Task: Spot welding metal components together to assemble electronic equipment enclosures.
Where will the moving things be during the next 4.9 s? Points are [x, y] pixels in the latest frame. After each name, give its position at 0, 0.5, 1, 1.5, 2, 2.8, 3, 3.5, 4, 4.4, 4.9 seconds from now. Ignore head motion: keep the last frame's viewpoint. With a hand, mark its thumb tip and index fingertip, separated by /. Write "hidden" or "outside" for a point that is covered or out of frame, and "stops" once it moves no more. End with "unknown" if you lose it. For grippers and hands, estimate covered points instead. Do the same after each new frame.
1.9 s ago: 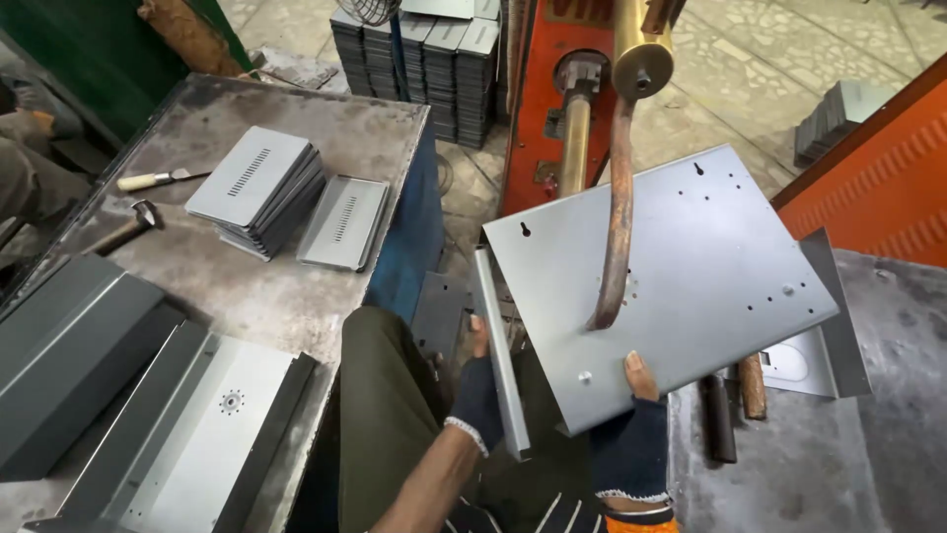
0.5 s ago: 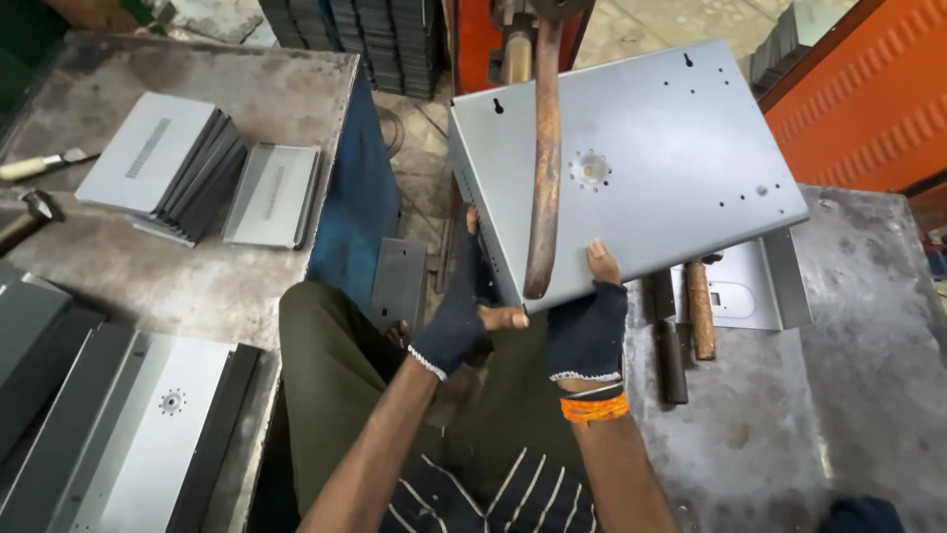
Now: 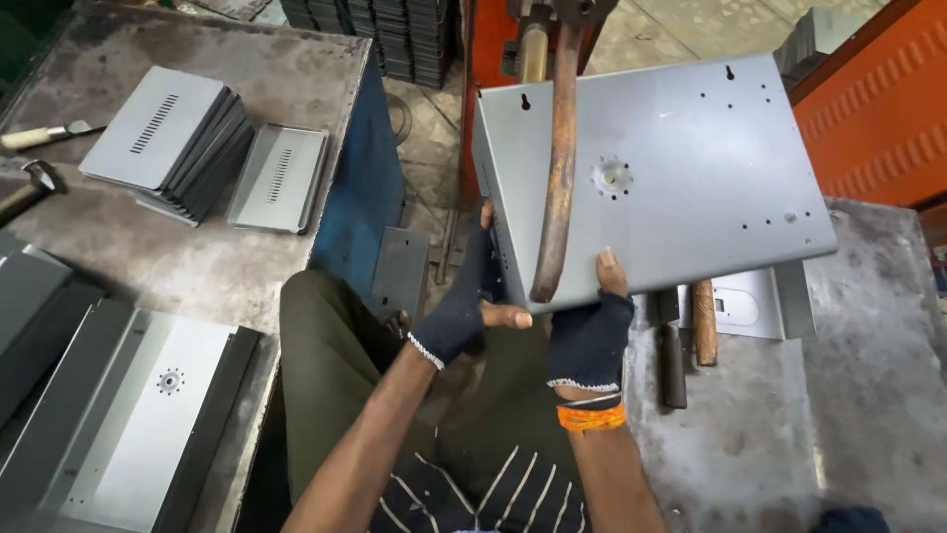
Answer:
gray sheet-metal enclosure body: [648, 181] [648, 177] [619, 232] [651, 216] [647, 218] [649, 202] [634, 190] [647, 183] [646, 183] [593, 186] [560, 157]
vented metal end panel: [494, 215] [487, 212] [572, 347] [588, 346] [587, 347] [597, 335] [600, 326] [621, 325] [628, 324] [550, 313] [519, 293]
left hand: [530, 323]/[483, 202] [520, 293]/[476, 200] [465, 275]/[486, 239] [489, 278]/[512, 262] [485, 274]/[506, 257] [485, 267]/[502, 254] [487, 272]/[499, 251] [505, 295]/[513, 258] [510, 298]/[501, 251] [451, 278]/[449, 248] [403, 255]/[410, 239]
right hand: [611, 259]/[596, 233] [609, 276]/[599, 259] [700, 299]/[679, 281] [722, 306]/[698, 295] [716, 310]/[694, 301] [722, 288]/[699, 267] [726, 258]/[696, 245] [737, 253]/[702, 236] [732, 250]/[699, 236] [672, 269]/[663, 259] [621, 249]/[602, 236]

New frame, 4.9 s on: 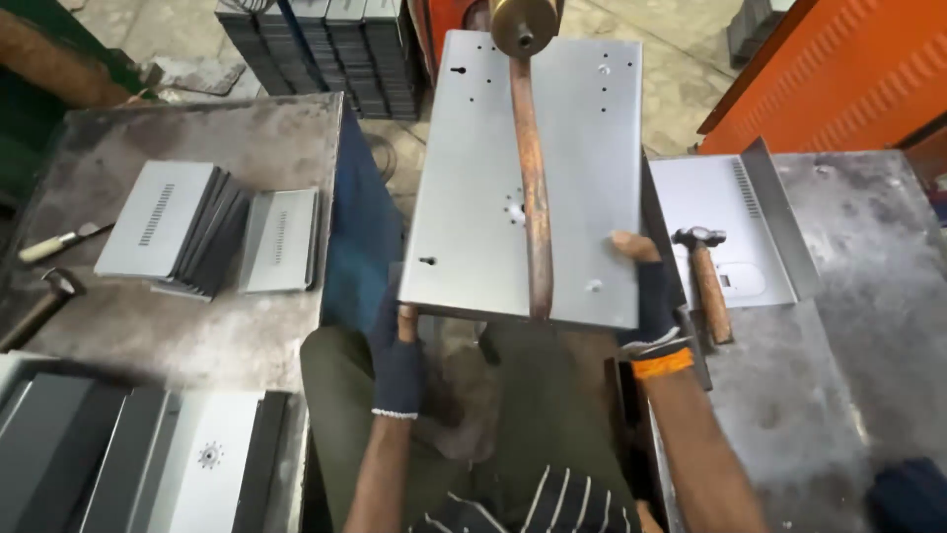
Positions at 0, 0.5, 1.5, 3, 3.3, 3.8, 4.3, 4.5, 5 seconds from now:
gray sheet-metal enclosure body: [527, 185] [475, 206] [581, 296] [563, 279] [558, 283] [555, 284] [561, 284] stops
vented metal end panel: [515, 320] [526, 329] [549, 349] [500, 382] [511, 392] stops
ball-peen hammer with light wooden handle: [707, 281] [707, 281] [707, 281] [720, 268] [654, 426] [689, 442] [677, 415] [655, 413] [623, 444]
left hand: [397, 306]/[402, 288] [352, 300]/[362, 284] [523, 285]/[483, 224] [517, 362]/[470, 326] [521, 368]/[476, 337] [529, 367]/[472, 340] [523, 363]/[467, 335] [517, 360]/[457, 335] [512, 358]/[457, 334]
right hand: [602, 259]/[583, 249] [567, 259]/[549, 248] [570, 231]/[589, 256] [702, 292]/[713, 301] [659, 431]/[674, 409] [660, 461]/[660, 423] [653, 424]/[647, 414] [652, 421]/[653, 428] [627, 440]/[618, 408]

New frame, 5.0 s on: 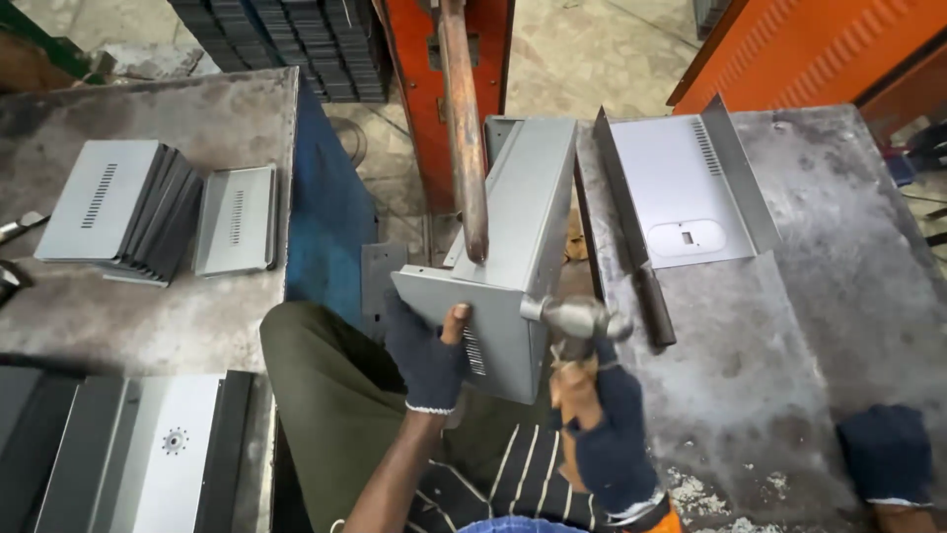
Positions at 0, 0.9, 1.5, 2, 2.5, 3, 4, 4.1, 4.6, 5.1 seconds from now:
gray sheet-metal enclosure body: [515, 225] [542, 183] [573, 146] [561, 135] [552, 124] [547, 153] [431, 442] [412, 490] [205, 162] [232, 119]
vented metal end panel: [473, 338] [431, 273] [467, 260] [469, 257] [473, 266] [456, 241] [459, 359] [512, 356] [495, 258] [506, 232]
ball-peen hammer with light wooden handle: [574, 370] [662, 234] hidden hidden hidden [671, 241] stops
left hand: [468, 301]/[414, 282] [442, 255]/[384, 212] [474, 269]/[444, 190] [473, 268]/[452, 190] [476, 276]/[453, 200] [468, 239]/[444, 174] [350, 307]/[387, 312] [361, 301]/[395, 326] [422, 185]/[392, 217] [421, 169]/[394, 198]
right hand: [577, 366]/[571, 338] [667, 192]/[687, 176] [543, 164]/[581, 194] [545, 159]/[588, 189] [546, 170]/[584, 195] [532, 138]/[563, 164] [587, 270]/[569, 298] [651, 265]/[603, 251] [479, 295]/[496, 206] [485, 265]/[503, 198]

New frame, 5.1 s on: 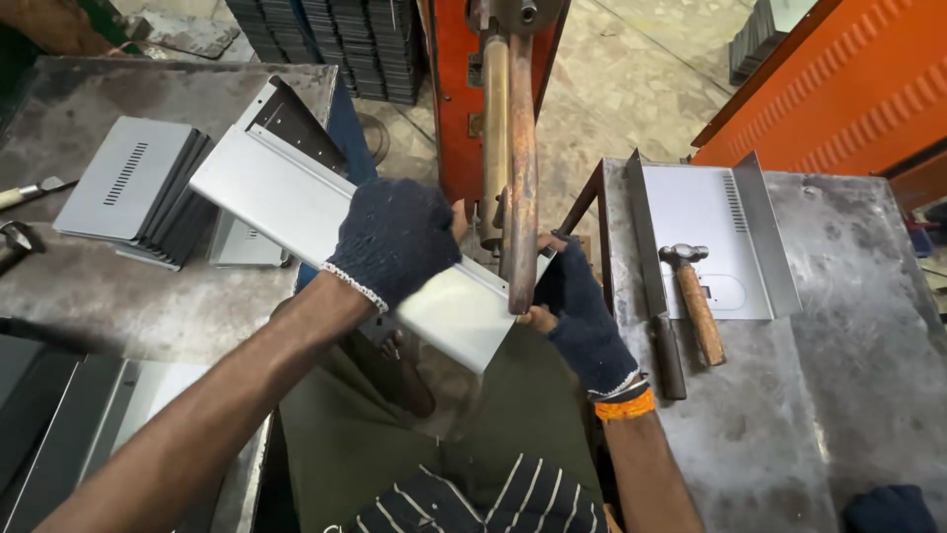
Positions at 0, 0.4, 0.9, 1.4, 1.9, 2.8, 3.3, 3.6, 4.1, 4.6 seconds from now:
gray sheet-metal enclosure body: [363, 230] [358, 203] [354, 183] [346, 215] [465, 452] [923, 394] [777, 439] stops
vented metal end panel: [539, 281] [543, 268] [549, 240] [543, 265] [618, 401] outside hidden hidden hidden hidden
gray sheet-metal enclosure body: [141, 429] [141, 429] [141, 429] [141, 429] [141, 429] [141, 429] [141, 429] [94, 509] [36, 457] hidden
left hand: [465, 207]/[432, 230] [465, 200]/[435, 223] [475, 182]/[451, 195] [471, 211]/[454, 214] [540, 331]/[515, 358] [649, 388]/[650, 386] [337, 338]/[325, 334] [206, 485]/[188, 487] [161, 434]/[152, 377] [328, 414]/[225, 361]
right hand: [514, 312]/[538, 245] [516, 305]/[537, 240] [547, 244]/[547, 204] [544, 267]/[545, 232] [635, 302]/[609, 314] [808, 344]/[832, 352] [532, 352]/[539, 340] [341, 421]/[343, 399] [264, 431]/[209, 368] [657, 322]/[625, 320]

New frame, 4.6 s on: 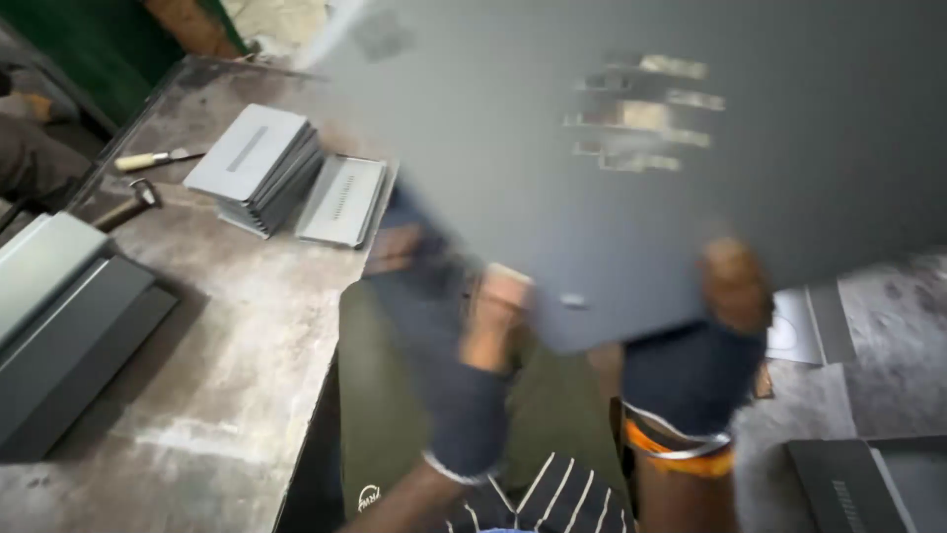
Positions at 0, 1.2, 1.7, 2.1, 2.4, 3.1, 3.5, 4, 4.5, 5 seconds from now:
gray sheet-metal enclosure body: [636, 163] hidden hidden hidden [639, 227] [639, 239] [628, 231] [663, 171] [654, 151] [662, 176]
vented metal end panel: [342, 200] [342, 200] [341, 194] [405, 197] [437, 298] [500, 295] [497, 289] [522, 225] [524, 204] [528, 222]
left hand: [469, 277]/[394, 235] [397, 217]/[378, 201] [387, 220]/[373, 215] [400, 225]/[435, 236] [456, 315]/[484, 317] [479, 282]/[519, 298] [483, 287]/[529, 289] [560, 329]/[512, 235] [560, 301]/[514, 216] [559, 316]/[522, 228]

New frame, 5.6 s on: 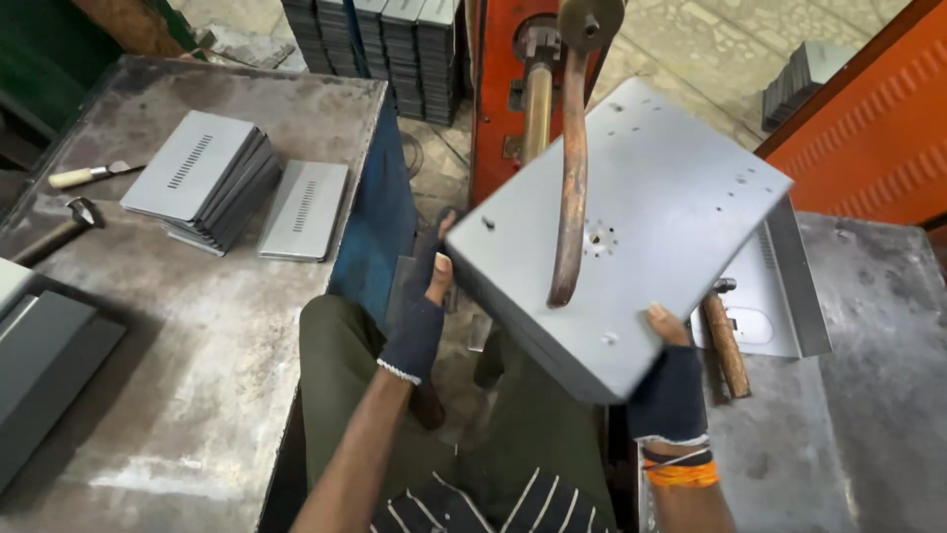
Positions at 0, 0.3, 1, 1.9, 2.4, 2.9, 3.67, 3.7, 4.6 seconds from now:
gray sheet-metal enclosure body: [614, 240] [616, 256] [647, 233] [668, 227] [654, 215] [633, 215] [570, 200] [575, 194] [596, 237]
vented metal end panel: [525, 333] [581, 368] [605, 357] [623, 362] [642, 348] [609, 346] [547, 328] [554, 326] [558, 354]
left hand: [442, 255]/[442, 217] [478, 293]/[501, 259] [507, 294]/[530, 272] [514, 293]/[538, 284] [544, 323]/[544, 270] [515, 314]/[483, 262] [448, 294]/[439, 263] [451, 296]/[440, 264] [498, 304]/[461, 269]
right hand: [659, 315]/[645, 292] [705, 314]/[690, 295] [728, 306]/[711, 303] [744, 311]/[715, 286] [748, 275]/[722, 259] [741, 282]/[725, 273] [648, 271]/[626, 264] [646, 271]/[623, 264] [620, 294]/[596, 286]

